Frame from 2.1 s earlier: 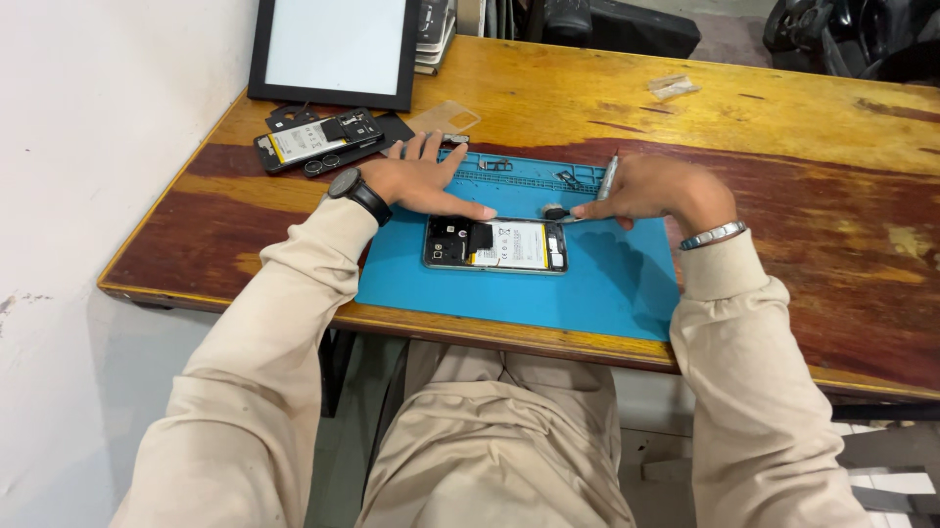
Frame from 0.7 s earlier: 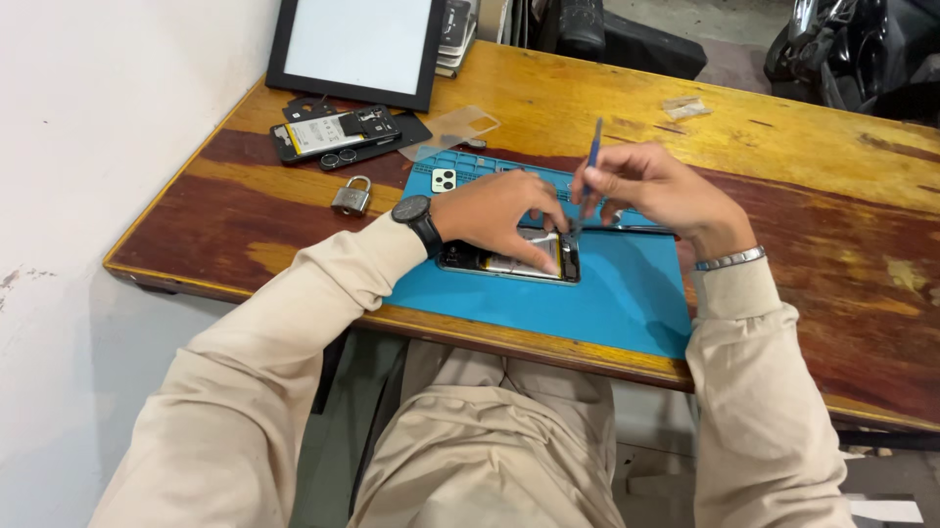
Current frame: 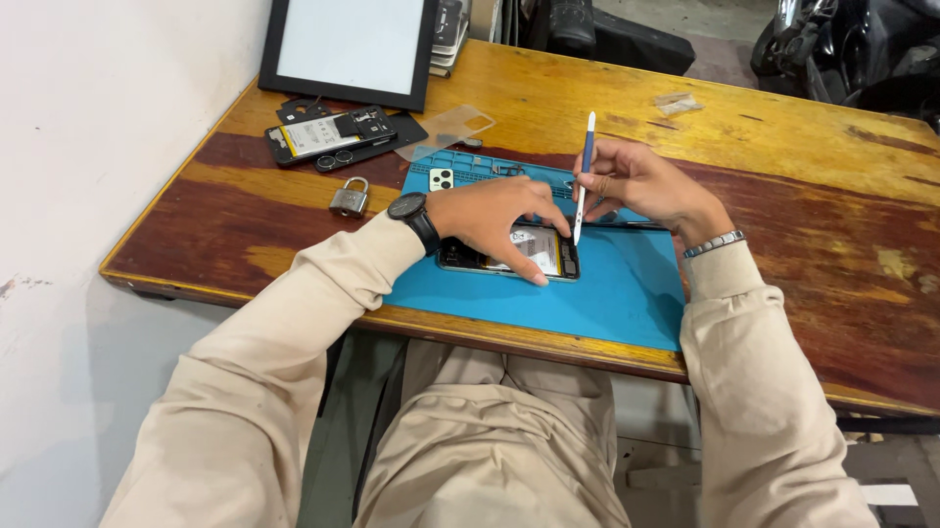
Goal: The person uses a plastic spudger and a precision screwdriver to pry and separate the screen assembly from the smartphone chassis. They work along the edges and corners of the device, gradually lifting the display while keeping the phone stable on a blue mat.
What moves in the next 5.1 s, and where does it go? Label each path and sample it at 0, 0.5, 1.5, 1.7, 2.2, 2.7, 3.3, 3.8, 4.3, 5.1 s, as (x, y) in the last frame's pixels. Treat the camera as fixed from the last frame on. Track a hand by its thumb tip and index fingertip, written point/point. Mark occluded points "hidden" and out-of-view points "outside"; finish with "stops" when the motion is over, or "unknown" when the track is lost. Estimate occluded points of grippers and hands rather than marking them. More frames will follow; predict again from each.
blue and white pry tool: (585, 176) (590, 180) (583, 173) (586, 172) (584, 174) (586, 179) (580, 186) (578, 189) (585, 185) (620, 177)
left hand: (535, 287)/(564, 237) (541, 289)/(569, 244) (541, 290)/(565, 240) (542, 289)/(564, 240) (543, 287)/(565, 238) (542, 289)/(562, 241) (547, 279)/(562, 238) (542, 282)/(562, 242) (547, 284)/(577, 228) (573, 291)/(584, 270)
right hand: (580, 177)/(574, 179) (587, 181)/(583, 184) (568, 197)/(573, 177) (572, 192)/(578, 174) (570, 196)/(576, 179) (571, 203)/(576, 183) (566, 207)/(568, 186) (569, 212)/(573, 193) (574, 205)/(578, 187) (600, 196)/(619, 188)

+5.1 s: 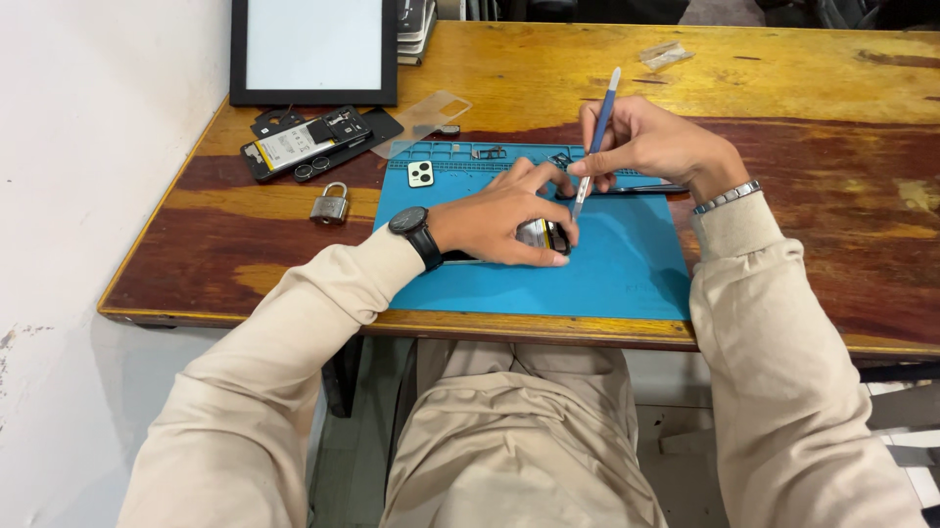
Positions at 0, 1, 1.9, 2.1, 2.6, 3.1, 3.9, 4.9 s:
blue and white pry tool: (595, 145) (590, 157) (583, 166) (584, 163) (583, 166) (579, 168) (579, 144) (572, 160)
left hand: (558, 270)/(569, 247) (550, 274)/(557, 230) (538, 275)/(562, 227) (539, 275)/(564, 224) (541, 273)/(564, 226) (530, 270)/(549, 210) (522, 261)/(532, 205) (514, 271)/(542, 197)
right hand: (576, 168)/(596, 157) (572, 181)/(595, 168) (568, 189)/(587, 180) (568, 189)/(584, 181) (568, 188)/(585, 182) (567, 187)/(581, 180) (561, 162)/(576, 160) (560, 172)/(564, 171)

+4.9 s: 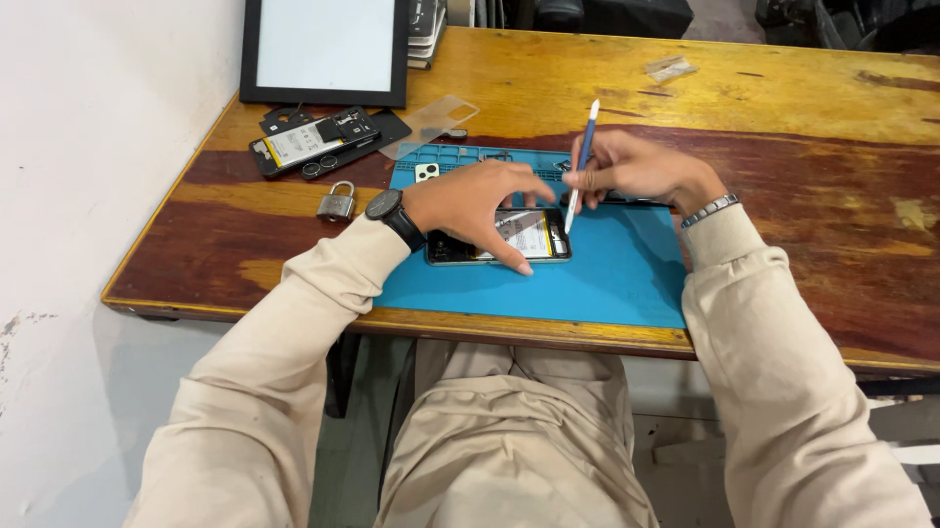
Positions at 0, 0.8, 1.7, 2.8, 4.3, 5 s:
left hand: (522, 273)/(552, 200) (531, 279)/(558, 223) (528, 277)/(559, 227) stops

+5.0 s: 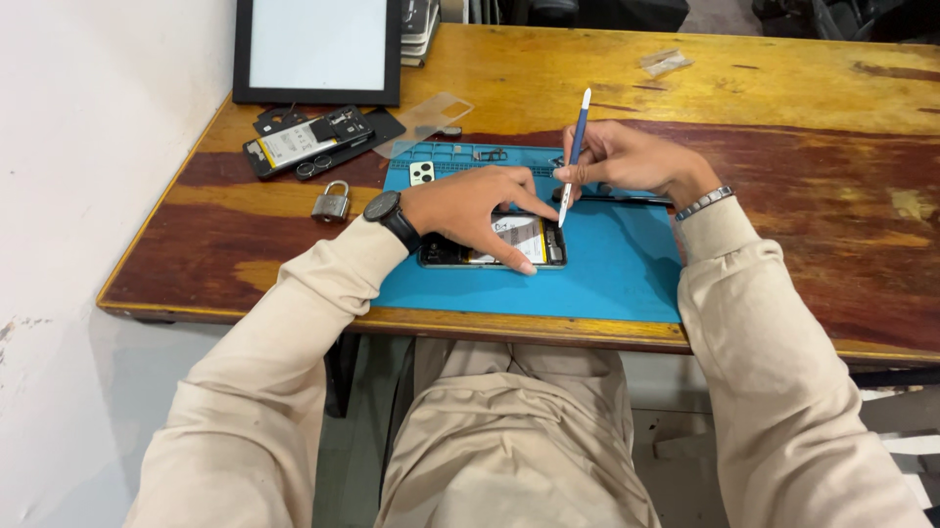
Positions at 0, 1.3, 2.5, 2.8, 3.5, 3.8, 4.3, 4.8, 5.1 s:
left hand: (525, 276)/(557, 224) (526, 280)/(556, 222) (523, 281)/(554, 226) (526, 281)/(557, 222) (527, 280)/(557, 224) (526, 281)/(555, 225) (526, 277)/(556, 222) (523, 277)/(554, 200) (527, 279)/(552, 218)

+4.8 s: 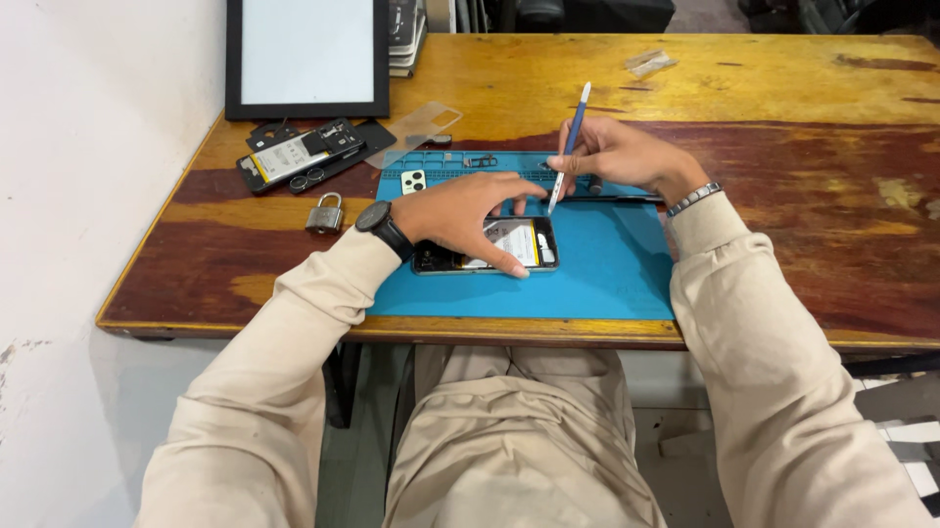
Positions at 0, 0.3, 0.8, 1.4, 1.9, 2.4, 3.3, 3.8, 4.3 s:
blue and white pry tool: (568, 148) (565, 157) (564, 160) (563, 164) (583, 127) (563, 140) (533, 163) (535, 174) (530, 159)
left hand: (515, 278)/(543, 200) (519, 281)/(541, 218) (517, 282)/(539, 218) (516, 282)/(538, 221) (516, 280)/(539, 217) (517, 280)/(538, 216) (505, 277)/(522, 213) stops
right hand: (552, 166)/(562, 169) (550, 171)/(559, 170) (551, 176)/(559, 174) (550, 178)/(557, 171) (564, 141)/(568, 145) (551, 163)/(549, 160) (525, 175)/(527, 184) stops

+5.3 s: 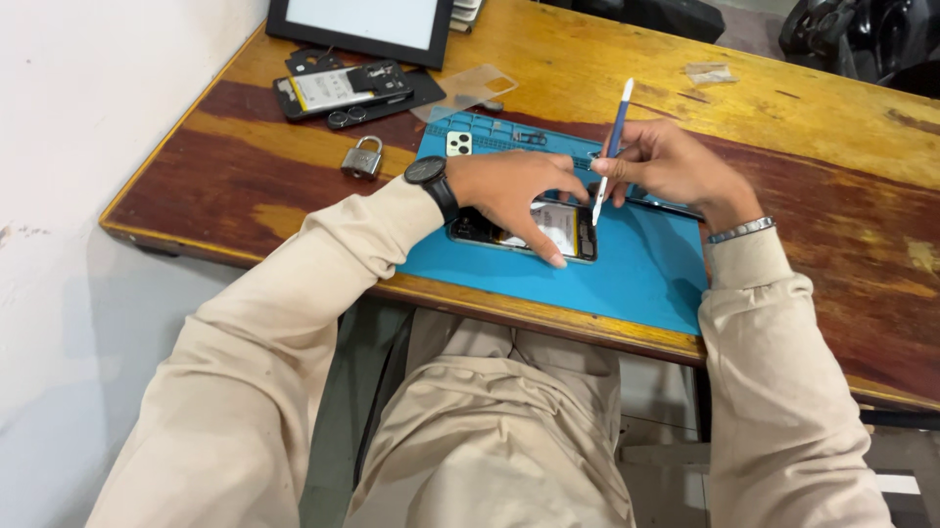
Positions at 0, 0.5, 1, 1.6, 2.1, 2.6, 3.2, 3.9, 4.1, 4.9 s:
blue and white pry tool: (613, 151) (610, 155) (608, 155) (610, 157) (612, 158) (619, 153) (610, 162) (614, 147) (616, 146) (654, 148)
right hand: (600, 169)/(595, 170) (596, 173)/(595, 174) (594, 171)/(590, 174) (597, 172)/(594, 176) (598, 173)/(597, 179) (603, 170)/(602, 174) (599, 174)/(595, 178) (601, 159)/(599, 163) (598, 158)/(602, 163) (609, 170)/(628, 168)

